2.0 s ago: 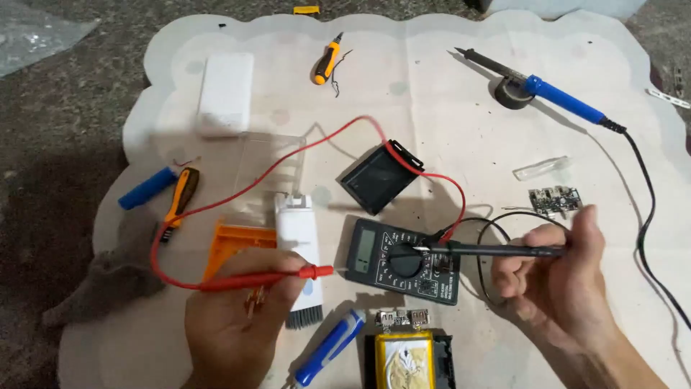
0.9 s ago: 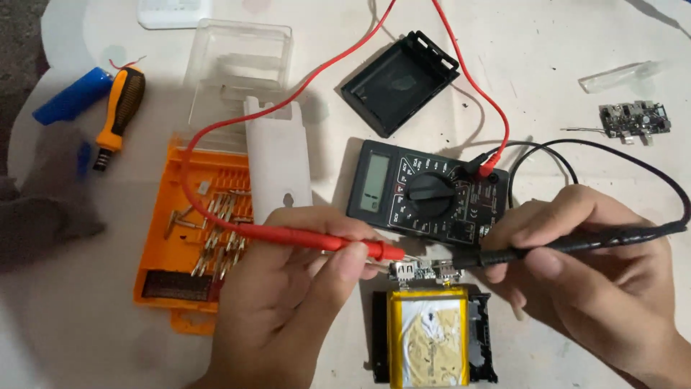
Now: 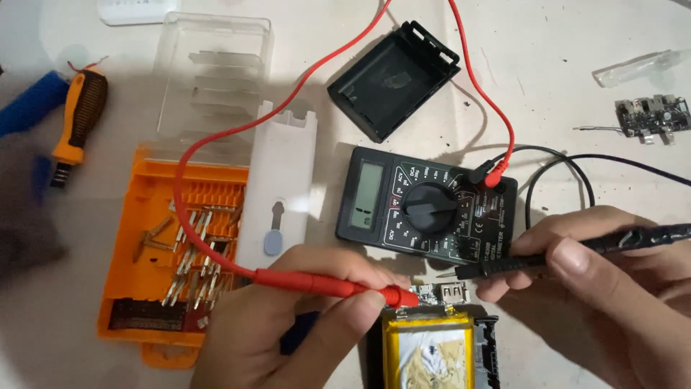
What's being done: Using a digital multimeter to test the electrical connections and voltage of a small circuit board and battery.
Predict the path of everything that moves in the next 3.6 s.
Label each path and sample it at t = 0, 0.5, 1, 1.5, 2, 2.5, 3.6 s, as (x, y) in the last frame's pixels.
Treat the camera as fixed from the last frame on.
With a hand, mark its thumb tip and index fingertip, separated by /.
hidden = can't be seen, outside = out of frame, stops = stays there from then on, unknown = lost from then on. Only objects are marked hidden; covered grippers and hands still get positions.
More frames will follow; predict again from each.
red multimeter probe: (337, 287) (340, 287) (345, 310) (350, 316) (350, 318) (346, 316) (343, 314)
black multimeter probe: (545, 259) (537, 267) (555, 291) (569, 311) (559, 310) (581, 266) (575, 278)
left hand: (367, 294)/(384, 285) (373, 295)/(396, 293) (379, 313)/(391, 303) (382, 316)/(393, 304) (386, 315)/(395, 302) (382, 314)/(390, 300) (380, 317)/(389, 294)
right hand: (562, 261)/(532, 263) (555, 256)/(519, 258) (546, 290)/(526, 289) (543, 311)/(514, 291) (552, 313)/(522, 296) (603, 246)/(566, 254) (567, 265)/(543, 270)

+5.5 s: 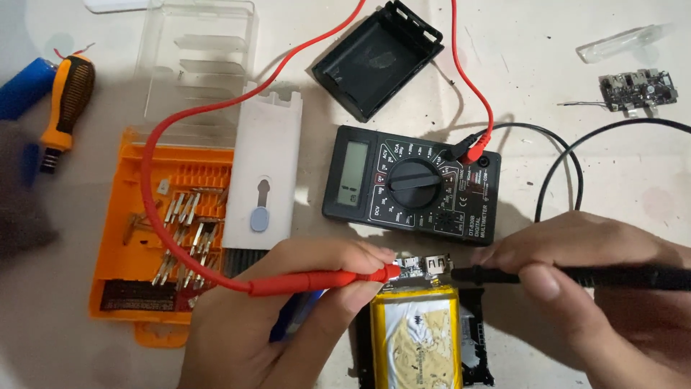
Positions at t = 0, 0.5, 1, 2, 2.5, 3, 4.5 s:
red multimeter probe: (326, 280) (327, 283) (329, 275) (327, 271) (327, 268) (328, 268) (328, 258)
black multimeter probe: hidden hidden hidden (535, 237) (536, 241) (535, 241) (553, 230)

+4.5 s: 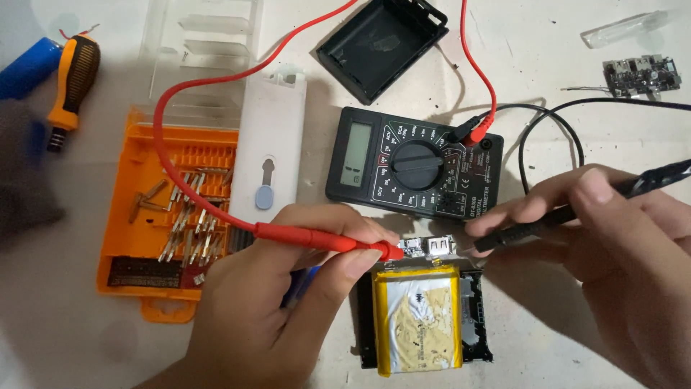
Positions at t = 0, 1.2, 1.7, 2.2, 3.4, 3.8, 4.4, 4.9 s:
black multimeter probe: (556, 217) hidden hidden (540, 232) (533, 232) (533, 231) (538, 235) (537, 242)

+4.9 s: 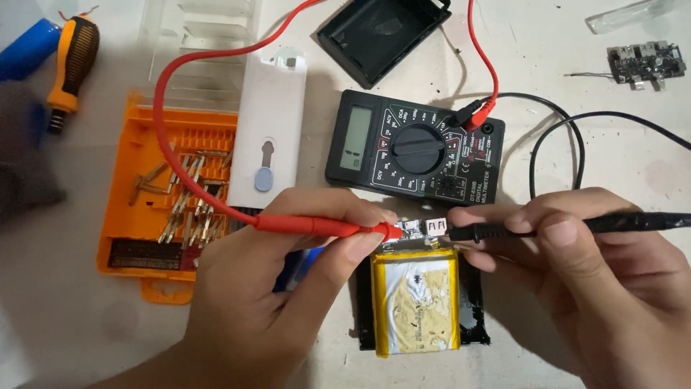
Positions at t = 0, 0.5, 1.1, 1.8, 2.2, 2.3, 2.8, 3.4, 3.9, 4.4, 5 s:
red multimeter probe: (328, 227) (328, 228) (344, 252) (343, 252) (343, 245) (343, 245) (340, 242) (302, 220) (283, 209) (285, 204) (310, 242)
left hand: (354, 238)/(375, 221) (351, 239)/(374, 220) (367, 258)/(388, 221) (369, 256)/(389, 230) (366, 252)/(387, 224) (366, 253)/(385, 222) (364, 249)/(387, 225) (337, 236)/(358, 222) (317, 223)/(334, 211) (320, 221)/(336, 209) (342, 246)/(354, 237)
right hand: (553, 224)/(519, 229) (553, 214)/(520, 227) (554, 215)/(518, 226) (552, 209)/(519, 227) (552, 214)/(518, 226) (551, 211)/(519, 225) (554, 207)/(520, 223) (548, 202)/(522, 222) (553, 200)/(526, 222) (558, 197)/(533, 213) (556, 194)/(534, 219)

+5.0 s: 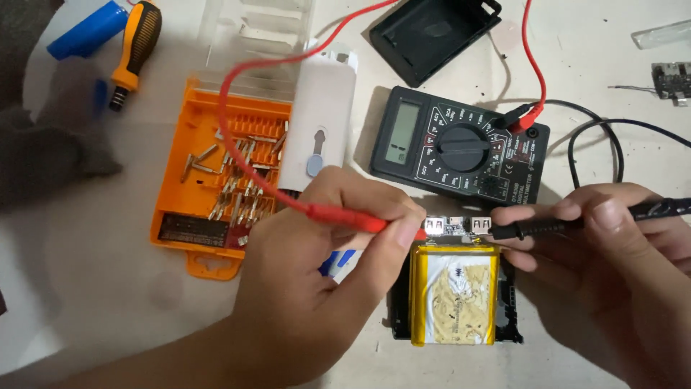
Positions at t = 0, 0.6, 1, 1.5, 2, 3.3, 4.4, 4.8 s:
red multimeter probe: (367, 223) (352, 221) (323, 204) (379, 266) (381, 263) (378, 264) (350, 251) (352, 250)
black multimeter probe: (578, 224) (575, 222) (577, 224) (584, 222) (573, 203) (580, 225) stops
small USB circuit board attached to yellow battery: (456, 228) (456, 228) (456, 228) (454, 226) (464, 228) (458, 236) (461, 243) (462, 243)
left hand: (400, 227)/(407, 221) (396, 211)/(396, 221) (348, 190)/(377, 206) (396, 239)/(417, 209) (393, 239)/(420, 221) (431, 244)/(431, 216) (428, 234)/(428, 237) (427, 235)/(431, 233)
right hand: (594, 199)/(568, 223) (590, 200)/(560, 223) (591, 208)/(560, 226) (599, 202)/(563, 220) (570, 229)/(529, 209) (509, 244)/(525, 244) (523, 243)/(531, 252) (523, 242)/(536, 254)

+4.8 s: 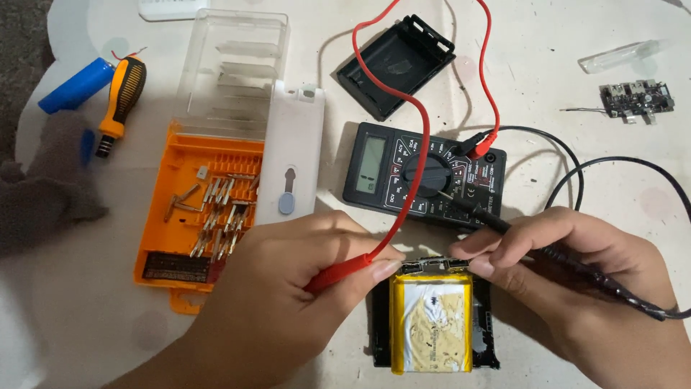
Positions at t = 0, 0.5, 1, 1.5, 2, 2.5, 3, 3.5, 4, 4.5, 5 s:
red multimeter probe: (322, 280) (325, 281) (327, 281) (331, 283) (334, 283) (352, 291) (339, 285) (322, 285) (320, 286) (323, 288) (325, 291)
left hand: (389, 262)/(396, 259) (392, 264)/(391, 269) (391, 260)/(387, 271) (389, 265)/(384, 264) (390, 266)/(385, 262) (385, 267)/(388, 263) (373, 268)/(392, 263) (390, 269)/(392, 276) (382, 269)/(388, 276) (377, 272)/(395, 256) (384, 272)/(394, 268)
right hand: (492, 261)/(503, 272) (490, 264)/(499, 273) (481, 267)/(498, 268) (477, 268)/(494, 268) (479, 271)/(494, 266) (480, 272)/(496, 269) (475, 273)/(486, 264) (475, 270)/(488, 267) (477, 270)/(489, 270) (476, 271)/(501, 274) (475, 274)/(505, 276)

